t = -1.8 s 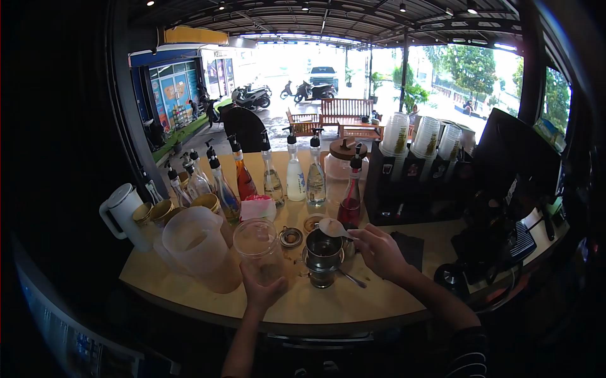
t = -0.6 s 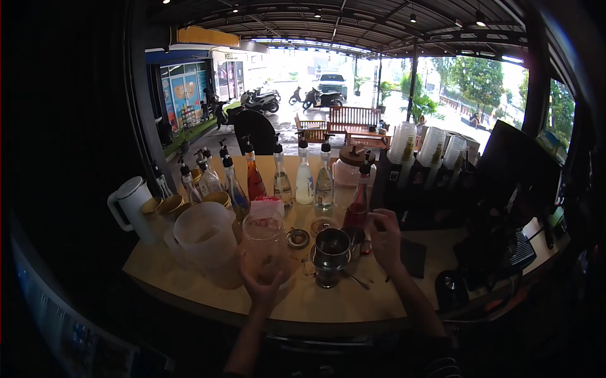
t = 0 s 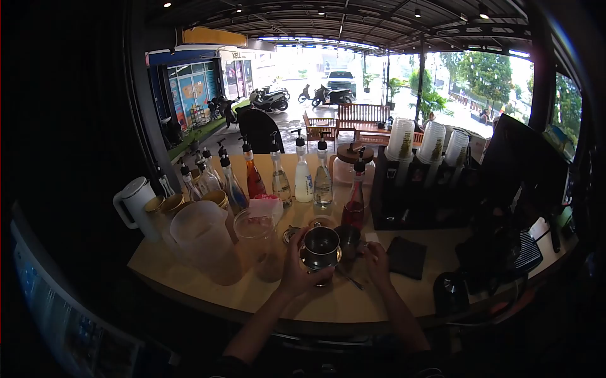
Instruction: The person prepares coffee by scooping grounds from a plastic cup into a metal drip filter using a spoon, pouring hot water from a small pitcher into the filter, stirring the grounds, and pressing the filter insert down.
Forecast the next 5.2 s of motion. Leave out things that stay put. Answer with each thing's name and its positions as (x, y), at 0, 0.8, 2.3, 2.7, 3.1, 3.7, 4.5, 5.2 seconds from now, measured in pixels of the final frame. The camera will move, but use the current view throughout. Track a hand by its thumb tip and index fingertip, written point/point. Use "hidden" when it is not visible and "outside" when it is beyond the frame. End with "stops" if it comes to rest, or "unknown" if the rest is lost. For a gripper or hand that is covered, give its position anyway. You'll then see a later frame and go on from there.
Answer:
small steel pitcher: (347, 241) (352, 243) (326, 209) (324, 209) (326, 208) (322, 203) (325, 205) (351, 239)
right hand: (364, 248)/(365, 246) (367, 237)/(365, 240) (338, 209)/(351, 204) (337, 209)/(349, 203) (344, 206)/(355, 200) (337, 199)/(349, 193) (342, 203)/(354, 196) (369, 228)/(375, 231)

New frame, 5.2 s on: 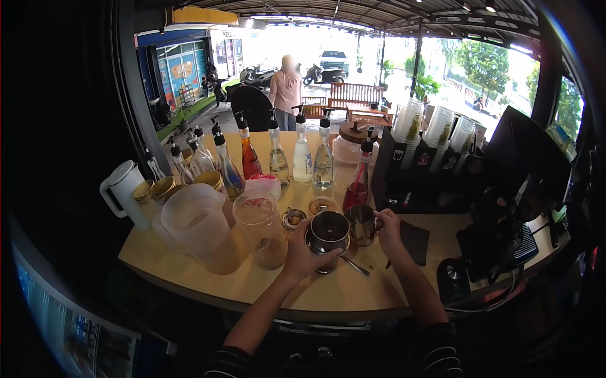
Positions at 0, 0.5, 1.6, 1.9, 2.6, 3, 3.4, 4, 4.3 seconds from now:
metal spoon: (355, 266) (355, 266) (360, 256) (358, 220) (329, 221) (329, 224) (330, 226) (334, 223) (330, 220)
right hand: (375, 212)/(381, 215) (379, 215)/(380, 218) (371, 267)/(373, 261) (376, 224)/(372, 217) (346, 227)/(342, 221) (346, 223)/(336, 216) (346, 227)/(339, 221) (346, 218)/(338, 214) (343, 222)/(334, 217)

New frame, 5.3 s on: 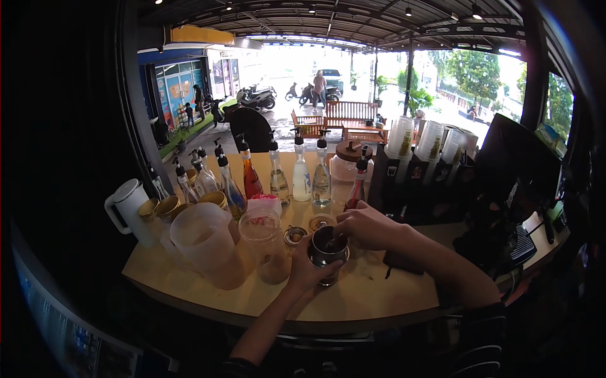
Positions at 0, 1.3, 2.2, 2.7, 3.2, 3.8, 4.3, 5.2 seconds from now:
metal drip coffee filter: (329, 247) (331, 232) (332, 233) (332, 234) (330, 233) (328, 231) stops
left hand: (340, 263)/(318, 233) (339, 251)/(327, 212) (337, 251)/(330, 209) (335, 254)/(329, 212) (332, 256)/(329, 212) (337, 256)/(329, 210) (345, 250)/(319, 217) (345, 244)/(312, 218)
right hand: (348, 244)/(340, 244) (352, 230)/(349, 230) (350, 228)/(347, 227) (349, 231)/(348, 228) (347, 226)/(345, 224) (348, 231)/(347, 231) (344, 235)/(343, 225) (342, 242)/(340, 234)

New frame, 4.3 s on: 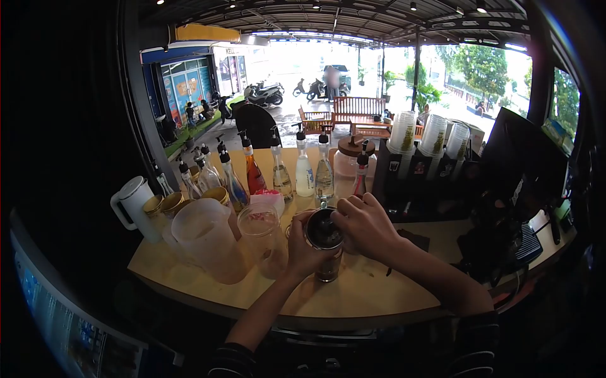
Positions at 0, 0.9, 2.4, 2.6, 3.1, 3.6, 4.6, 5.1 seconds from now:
left hand: (343, 246)/(316, 213) (342, 240)/(309, 213) (340, 243)/(308, 211) (342, 242)/(309, 212) (345, 243)/(312, 215) (341, 245)/(319, 210) (333, 259)/(332, 212) (330, 259)/(331, 212)
right hand: (340, 231)/(339, 221) (338, 238)/(335, 230) (339, 236)/(336, 222) (340, 238)/(337, 227) (347, 237)/(347, 227) (355, 239)/(351, 233) (346, 230)/(341, 227) (346, 227)/(341, 223)

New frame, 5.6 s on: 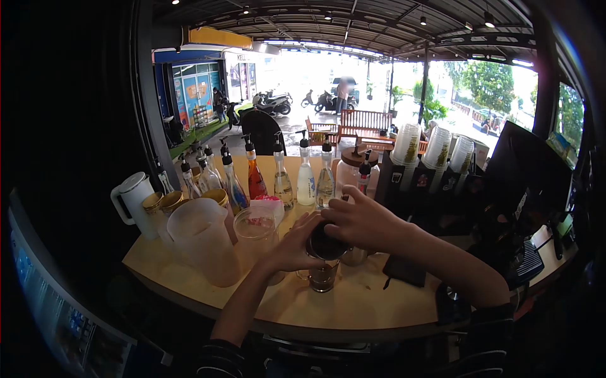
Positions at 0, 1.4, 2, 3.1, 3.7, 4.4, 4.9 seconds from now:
left hand: (328, 265)/(330, 218) (341, 253)/(319, 218) (342, 248)/(316, 219) (338, 253)/(312, 220) (343, 255)/(319, 221) (338, 257)/(320, 217) (332, 256)/(321, 217)
right hand: (341, 234)/(337, 230) (345, 237)/(340, 232) (351, 248)/(345, 235) (346, 253)/(341, 239) (356, 248)/(351, 236) (354, 240)/(349, 231) (348, 242)/(347, 237)

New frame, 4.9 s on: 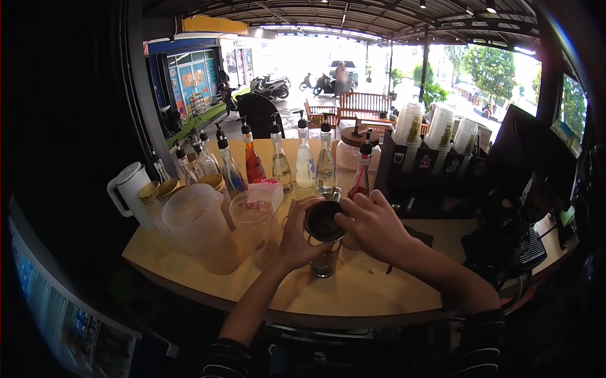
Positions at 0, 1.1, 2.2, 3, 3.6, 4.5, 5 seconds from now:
metal drip coffee filter: (325, 221) (326, 225) (325, 233) stops
small steel pitcher: (350, 241) (350, 241) (350, 241) (359, 229) (370, 211) (348, 197) (344, 195)
metal spoon: (332, 222) (330, 220) (330, 221) (300, 210) (299, 214) (306, 214) (306, 214)
left hand: (333, 240)/(320, 198) (332, 252)/(327, 203) (331, 232)/(322, 204) (310, 215)/(307, 214) (295, 210)/(293, 208) (300, 210)/(299, 206) (299, 209)/(298, 205)
right hand: (350, 225)/(348, 219) (343, 215)/(346, 214) (340, 213)/(336, 206) (375, 229)/(371, 228) (387, 202)/(392, 210) (354, 188)/(364, 183) (350, 189)/(357, 182)

